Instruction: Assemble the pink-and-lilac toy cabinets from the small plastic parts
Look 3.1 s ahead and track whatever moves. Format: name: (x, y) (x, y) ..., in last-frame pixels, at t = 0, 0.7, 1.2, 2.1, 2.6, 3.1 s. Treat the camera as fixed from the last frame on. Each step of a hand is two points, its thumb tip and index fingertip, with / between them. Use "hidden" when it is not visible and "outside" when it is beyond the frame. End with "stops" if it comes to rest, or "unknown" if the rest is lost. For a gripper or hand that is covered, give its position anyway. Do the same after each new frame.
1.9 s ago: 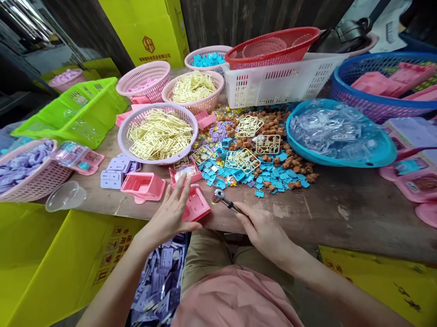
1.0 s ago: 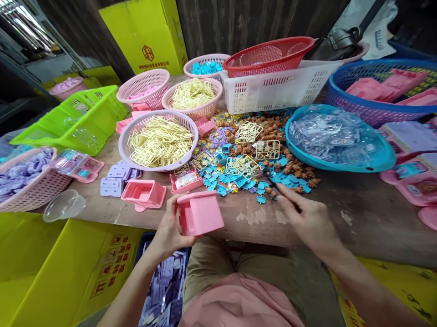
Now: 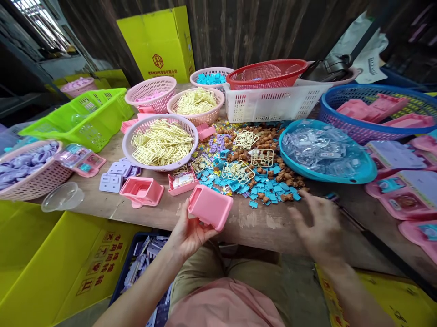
small hammer with black handle: (369, 236) (375, 242) (278, 229) (278, 220) hidden hidden
pink toy cabinet body: (210, 207) (196, 213) (200, 209) (201, 212) (132, 229) (171, 209)
left hand: (191, 198)/(208, 202) (198, 203)/(197, 209) (198, 201)/(191, 187) (197, 206)/(195, 192) (129, 239)/(114, 235) (163, 214)/(159, 202)
right hand: (290, 210)/(298, 190) (312, 205)/(311, 200) (274, 222)/(267, 224) (273, 223)/(261, 202) unknown

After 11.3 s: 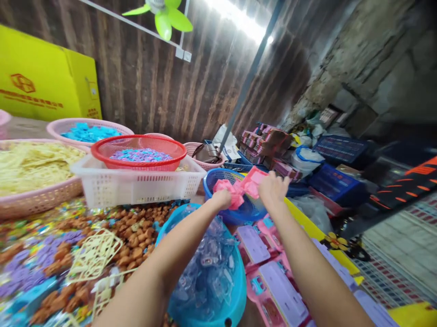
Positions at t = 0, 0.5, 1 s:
pink toy cabinet body: (254, 183) (226, 200) outside
pink cabinet half with tabbed base: hidden (175, 207) outside
right hand: (268, 181)/(266, 183) (257, 194)/(248, 202) outside

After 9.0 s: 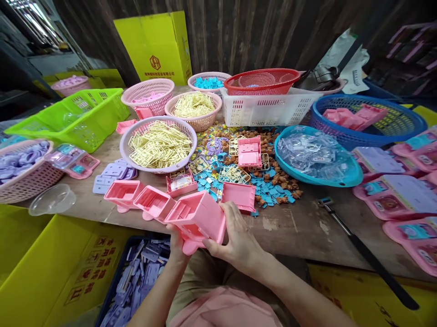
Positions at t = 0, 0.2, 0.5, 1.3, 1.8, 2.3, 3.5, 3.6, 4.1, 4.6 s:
small hammer with black handle: (355, 240) (355, 240) (355, 240) (349, 233) (286, 239) (264, 237) (267, 235) (259, 233) (249, 220) hidden
pink toy cabinet body: (197, 221) (187, 228) (192, 218) (214, 217) (219, 218) (220, 217) (211, 208) (210, 212) (208, 213) (202, 219)
flat pink cabinet half: (239, 196) (236, 195) (234, 183) (223, 177) stops
left hand: (169, 223)/(192, 205) (161, 216)/(181, 211) (176, 201)/(193, 203) (218, 201)/(213, 209) (219, 214)/(210, 198) (220, 211)/(210, 195) (218, 216)/(204, 184) (212, 226)/(201, 190) (203, 230)/(199, 194) (199, 243)/(186, 201)
right hand: (206, 237)/(212, 206) (230, 215)/(230, 201) (237, 195)/(234, 198) (331, 220)/(338, 217) (279, 229)/(272, 227) (259, 229)/(246, 216) (259, 228)/(248, 209) (253, 226)/(241, 207) (235, 215)/(224, 198) unknown

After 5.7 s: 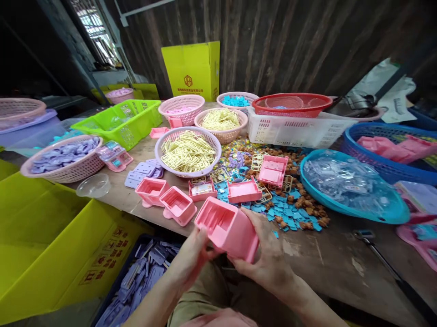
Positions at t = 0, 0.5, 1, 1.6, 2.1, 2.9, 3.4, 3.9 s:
pink toy cabinet body: (227, 228) (93, 209) (124, 189) stops
flat pink cabinet half: (244, 191) (239, 189) (242, 189) (234, 203) (217, 220) (218, 229) (240, 213) (240, 228)
pink cabinet half with tabbed base: (273, 171) (273, 171) (273, 171) (273, 171) (283, 190) (273, 246) (280, 206) (261, 230)
left hand: (207, 224)/(219, 214) (94, 208)/(74, 203) (123, 191)/(99, 184) (223, 204)/(225, 197) (194, 212)/(215, 207) (197, 218)/(223, 216) (233, 201)/(247, 203) (244, 228)/(258, 209)
right hand: (231, 246)/(241, 207) (239, 203)/(237, 188) (251, 193)/(248, 195) (276, 189)/(276, 179) (302, 186)/(299, 194) (266, 247)/(276, 214) (265, 208)/(287, 190) (259, 236)/(273, 200)

